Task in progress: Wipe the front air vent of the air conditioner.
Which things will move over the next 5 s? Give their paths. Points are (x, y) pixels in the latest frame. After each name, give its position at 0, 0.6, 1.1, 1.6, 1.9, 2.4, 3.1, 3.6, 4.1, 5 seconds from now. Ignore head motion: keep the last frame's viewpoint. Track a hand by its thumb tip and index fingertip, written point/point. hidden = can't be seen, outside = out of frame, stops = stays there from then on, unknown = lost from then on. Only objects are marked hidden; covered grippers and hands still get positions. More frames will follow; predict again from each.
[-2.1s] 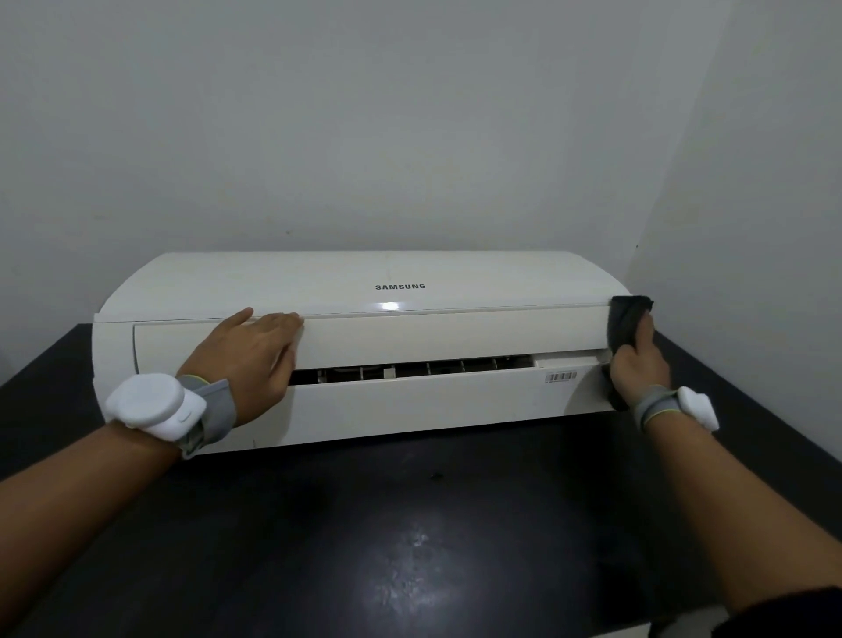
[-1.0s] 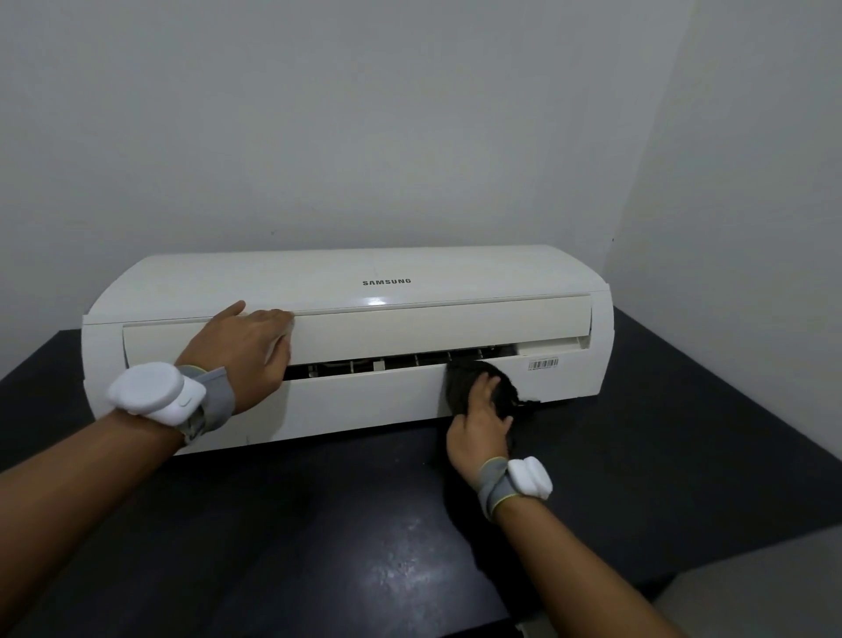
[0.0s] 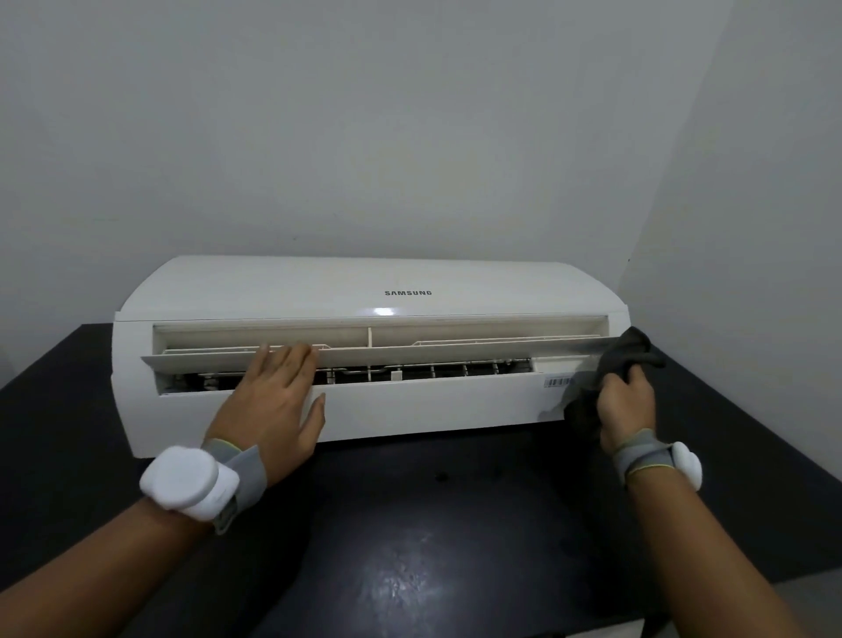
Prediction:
dark cleaning cloth with yellow underside: (618, 364) (579, 352) (515, 367) (516, 367) (518, 369) (501, 374) (495, 377) (492, 383) (492, 380) (566, 376)
left hand: (319, 398)/(304, 363) (317, 442)/(303, 399) (316, 449)/(300, 411) (313, 449)/(294, 414) (313, 452)/(295, 418) (313, 453)/(295, 420) (312, 450)/(297, 416) (310, 451)/(291, 421) (314, 451)/(294, 420) (330, 435)/(300, 416)
right hand: (604, 383)/(613, 351) (585, 377)/(585, 342) (505, 402)/(493, 357) (495, 406)/(490, 358) (488, 406)/(491, 360) (465, 406)/(492, 374) (460, 401)/(483, 376) (472, 412)/(491, 380) (462, 415)/(485, 371) (547, 393)/(558, 362)

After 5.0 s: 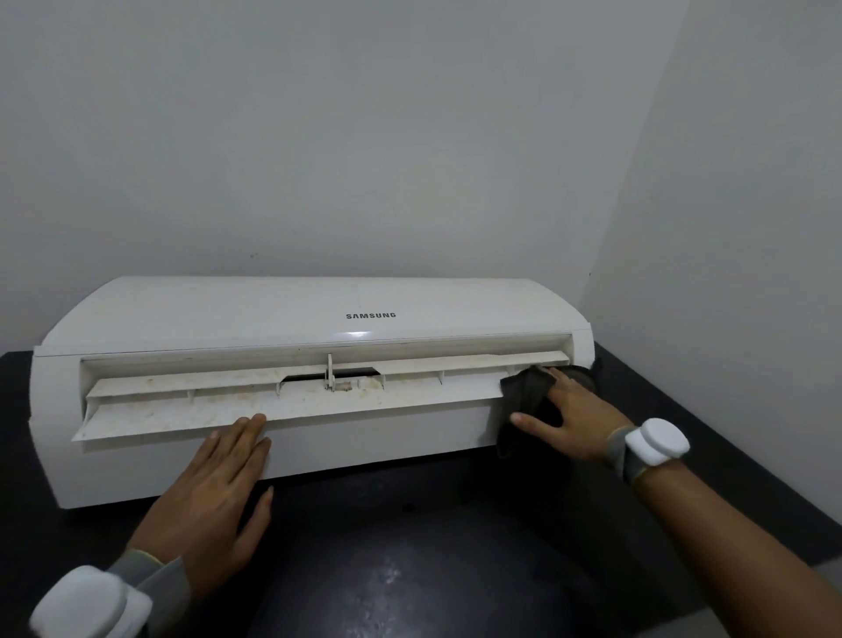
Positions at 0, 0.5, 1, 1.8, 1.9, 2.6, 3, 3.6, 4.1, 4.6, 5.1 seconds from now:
dark cleaning cloth with yellow underside: (533, 396) (532, 387) (532, 388) (426, 416) (402, 423) (396, 428) (412, 397) (393, 409) (399, 407) (395, 407) (380, 416)
left hand: (284, 476)/(254, 453) (281, 475)/(254, 453) (262, 500)/(253, 460) (270, 492)/(260, 460) (267, 505)/(259, 465) (261, 507)/(258, 468) (263, 506)/(262, 467) (266, 502)/(261, 463) (268, 497)/(260, 461) (268, 499)/(257, 464) (266, 503)/(250, 474)
right hand: (514, 415)/(525, 380) (499, 402)/(528, 381) (495, 399)/(531, 391) (364, 464)/(424, 386) (339, 481)/(392, 389) (418, 405)/(406, 389) (380, 423)/(398, 400) (361, 443)/(388, 397) (362, 440)/(399, 390) (351, 438)/(390, 388) (335, 464)/(376, 390)

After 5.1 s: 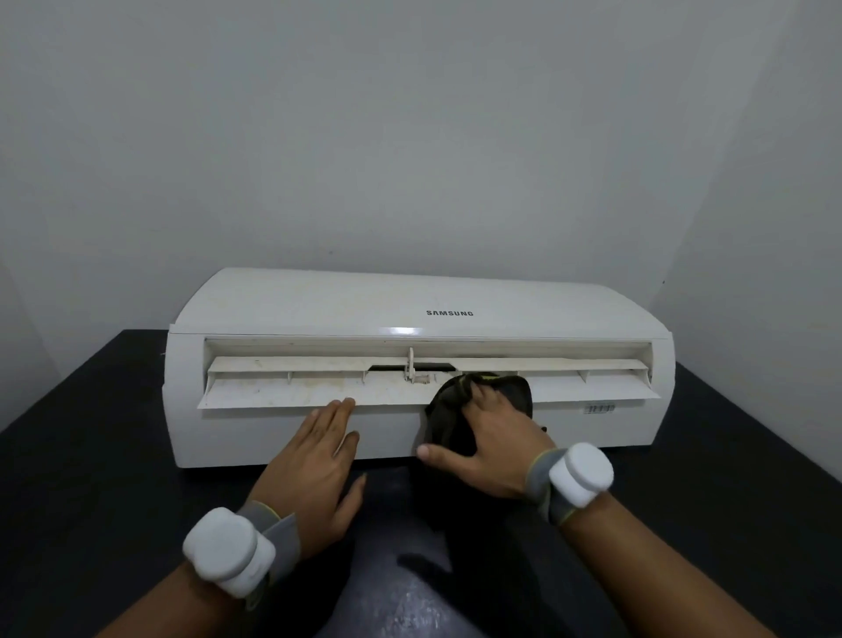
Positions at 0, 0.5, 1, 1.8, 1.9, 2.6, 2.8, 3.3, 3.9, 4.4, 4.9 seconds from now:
dark cleaning cloth with yellow underside: (460, 409) (435, 391) (433, 398) (428, 410) (410, 417) (366, 405) (371, 406) (365, 407) (370, 408) (347, 415) (315, 404)
left hand: (359, 479)/(341, 453) (360, 474)/(345, 444) (349, 489)/(340, 446) (367, 468)/(362, 421) (362, 474)/(363, 424) (289, 456)/(271, 388) (284, 458)/(271, 391) (275, 471)/(265, 425) (279, 459)/(273, 394) (256, 466)/(253, 406) (244, 463)/(247, 409)
right hand: (423, 450)/(453, 384) (369, 431)/(424, 366) (366, 448)/(435, 377) (370, 453)/(422, 383) (353, 460)/(394, 385) (313, 445)/(355, 377) (322, 437)/(365, 378) (319, 442)/(368, 369) (324, 439)/(380, 369) (288, 465)/(342, 378) (237, 435)/(302, 374)

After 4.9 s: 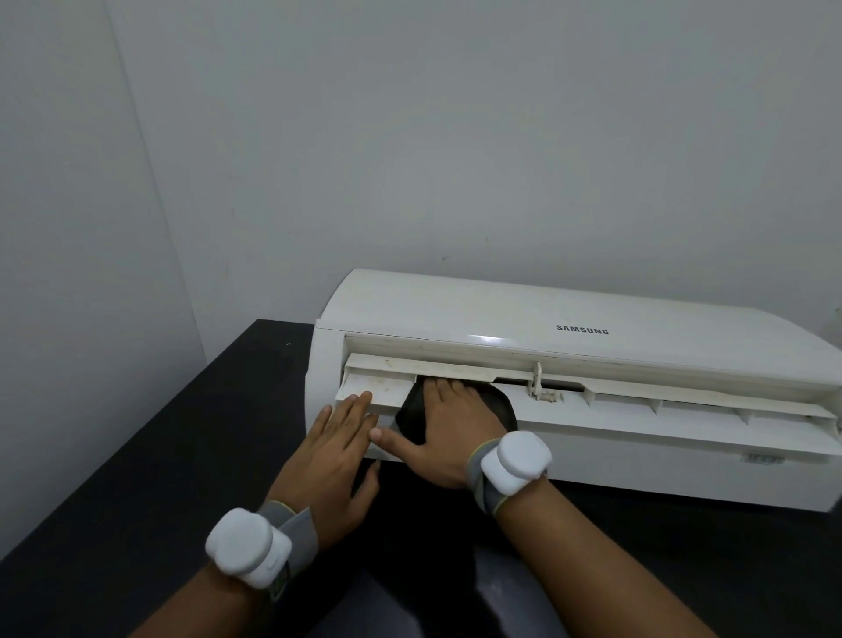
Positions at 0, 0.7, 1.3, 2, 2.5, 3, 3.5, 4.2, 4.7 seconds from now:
dark cleaning cloth with yellow underside: (441, 410) (437, 417) (433, 420) (417, 433) (402, 416) (366, 423) (357, 426) (369, 423) (384, 414)
left hand: (378, 460)/(377, 408) (360, 453)/(359, 402) (360, 449)/(361, 398) (358, 446)/(360, 395) (353, 454)/(355, 400) (314, 448)/(319, 398) (318, 442)/(323, 388) (325, 445)/(338, 382) (330, 446)/(342, 386)
right hand: (375, 433)/(425, 378) (409, 443)/(441, 372) (400, 433)/(439, 375) (402, 471)/(424, 388) (340, 478)/(376, 386) (313, 446)/(344, 375) (320, 461)/(350, 380) (314, 453)/(387, 374) (301, 416)/(354, 377)

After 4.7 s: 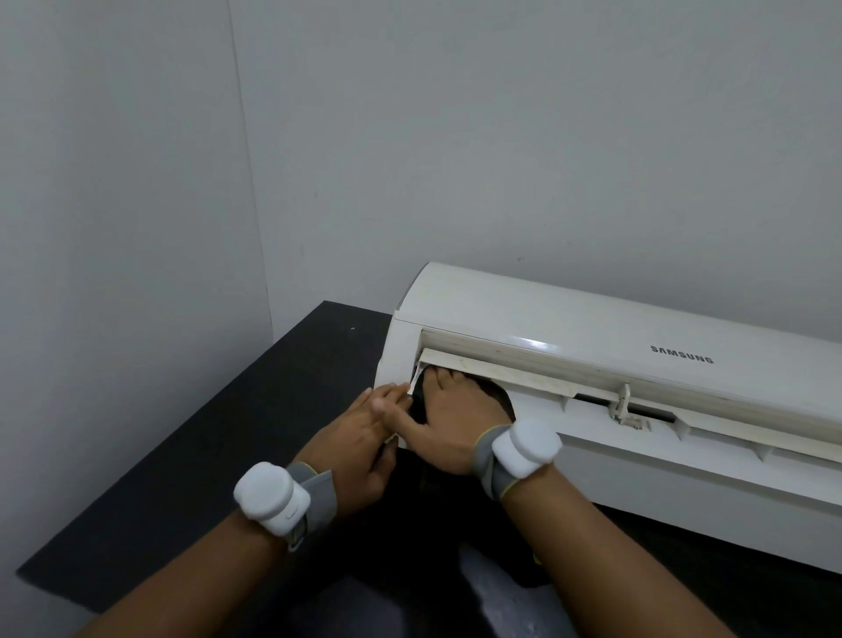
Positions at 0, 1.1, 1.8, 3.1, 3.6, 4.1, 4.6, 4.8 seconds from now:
dark cleaning cloth with yellow underside: (454, 416) (508, 451) (600, 502) (541, 461) (507, 379) (523, 457) (477, 440) (478, 448)
left hand: (396, 440)/(414, 381) (462, 453)/(474, 405) (486, 466)/(486, 419) (477, 466)/(493, 416) (469, 504)/(491, 448) (460, 455)/(461, 399) (427, 464)/(437, 402) (436, 450)/(442, 386)
right hand: (377, 407)/(423, 373) (488, 463)/(508, 390) (640, 490)/(669, 434) (575, 393)/(561, 383) (436, 401)/(466, 362) (518, 406)/(539, 368) (404, 387)/(420, 343) (435, 394)/(449, 347)

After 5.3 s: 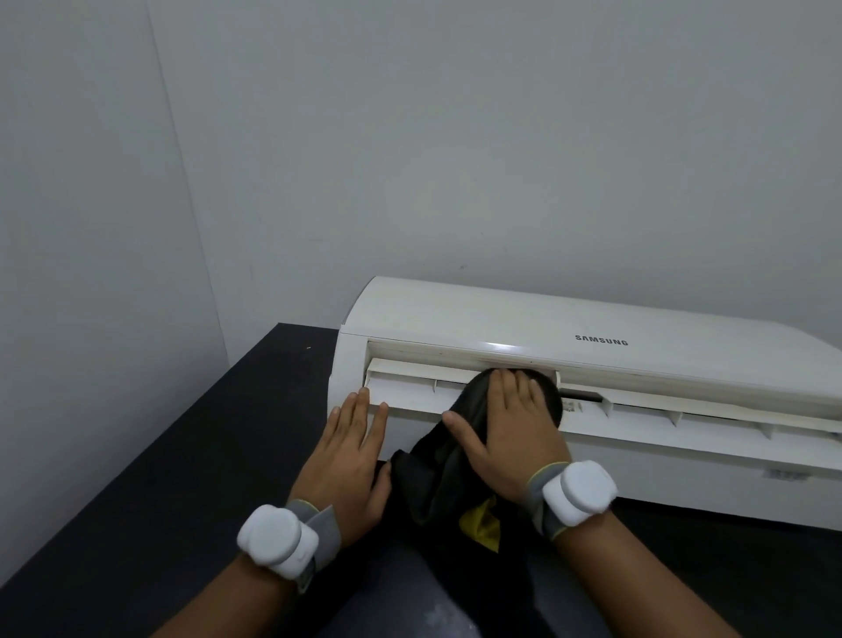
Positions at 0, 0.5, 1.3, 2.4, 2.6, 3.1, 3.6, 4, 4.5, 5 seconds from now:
dark cleaning cloth with yellow underside: (462, 454) (439, 448) (674, 517) (641, 472) (719, 498) (773, 501) (686, 467) (754, 502) (723, 427) (678, 466)
left hand: (394, 452)/(381, 388) (402, 456)/(389, 391) (521, 487)/(514, 414) (523, 495)/(497, 437) (520, 495)/(495, 438) (515, 498)/(492, 439) (518, 498)/(492, 442) (527, 498)/(503, 430) (522, 501)/(491, 448) (533, 502)/(499, 435)
right hand: (450, 412)/(493, 364) (430, 446)/(434, 395) (761, 479)/(749, 446) (640, 432)/(655, 400) (728, 433)/(745, 411) (819, 442)/(805, 429) (690, 441)/(666, 410) (785, 437)/(771, 423) (661, 420)/(664, 407) (674, 491)/(646, 433)

